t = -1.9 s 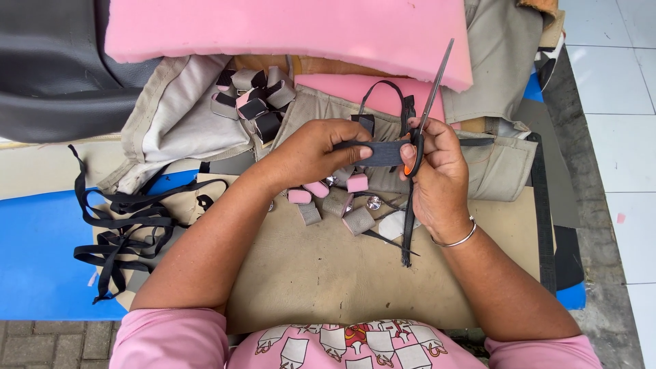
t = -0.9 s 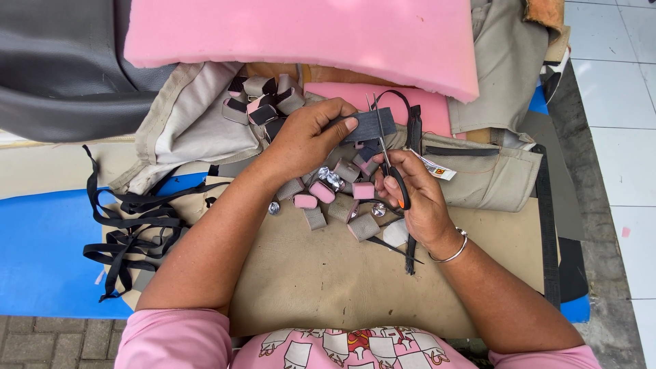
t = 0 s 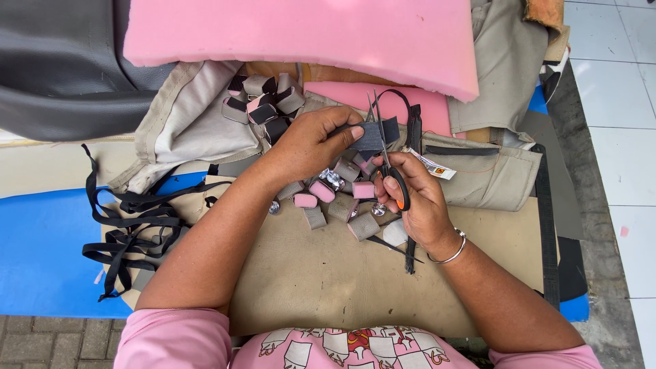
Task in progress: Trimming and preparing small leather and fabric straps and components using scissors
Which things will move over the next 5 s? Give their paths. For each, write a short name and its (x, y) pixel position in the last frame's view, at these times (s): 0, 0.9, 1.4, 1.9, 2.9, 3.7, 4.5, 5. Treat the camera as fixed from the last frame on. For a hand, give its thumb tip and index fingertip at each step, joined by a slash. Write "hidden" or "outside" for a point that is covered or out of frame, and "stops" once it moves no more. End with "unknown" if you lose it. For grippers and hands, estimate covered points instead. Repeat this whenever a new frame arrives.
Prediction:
dark gray strap: (363, 136) (357, 131) (359, 137) (365, 135) (364, 141) (351, 117) (358, 127) (359, 129)
left hand: (361, 128)/(363, 133) (352, 133)/(356, 87) (357, 138)/(351, 77) (355, 128)/(357, 134) (358, 132)/(360, 138) (342, 113)/(347, 115) (346, 122)/(352, 122) (347, 125)/(356, 124)

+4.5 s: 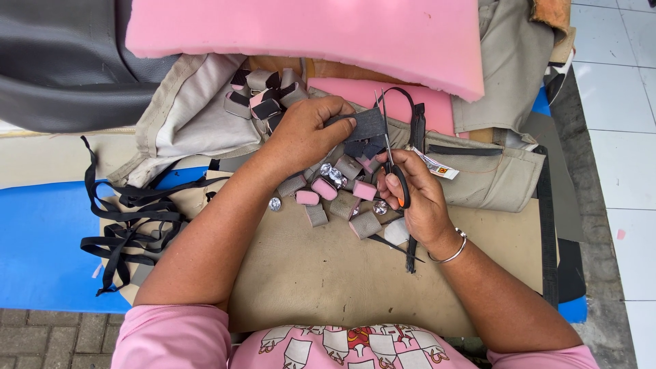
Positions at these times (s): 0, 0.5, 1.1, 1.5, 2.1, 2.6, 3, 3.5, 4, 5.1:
black and orange scissors: (390, 158) (391, 159) (390, 158) (389, 158) (379, 164) (379, 164) (380, 163) (383, 159) (376, 165) (378, 163)
dark gray strap: (362, 125) (364, 127) (364, 128) (364, 131) (359, 121) (364, 130) (366, 140) (363, 141) (354, 128) (353, 150)
left hand: (350, 119)/(356, 120) (351, 122)/(360, 121) (351, 122)/(358, 122) (353, 124)/(359, 125) (349, 117)/(355, 119) (355, 126)/(360, 127) (362, 133)/(366, 133) (364, 131)/(370, 130) (348, 130)/(348, 83) (360, 143)/(355, 94)
right hand: (390, 175)/(380, 159) (394, 177)/(381, 163) (392, 178)/(382, 163) (392, 178)/(381, 162) (382, 183)/(371, 166) (380, 183)/(371, 167) (382, 182)/(373, 168) (383, 179)/(378, 163) (378, 183)/(368, 168) (382, 182)/(373, 169)

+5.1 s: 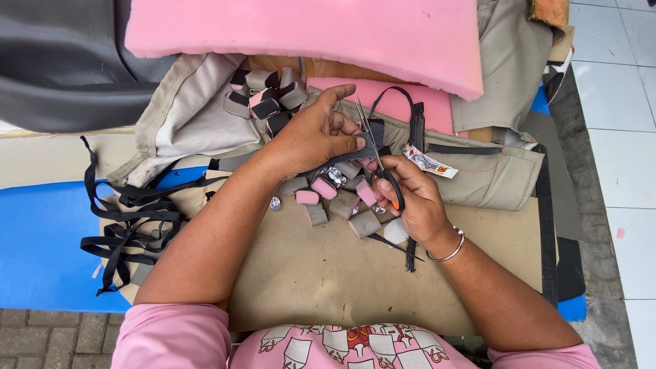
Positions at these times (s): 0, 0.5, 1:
black and orange scissors: (378, 162) (389, 156) (393, 151)
left hand: (360, 143)/(355, 93) (355, 131)/(362, 131) (350, 127)/(356, 129)
right hand: (383, 181)/(373, 168) (390, 172)/(381, 159) (393, 171)/(385, 156)

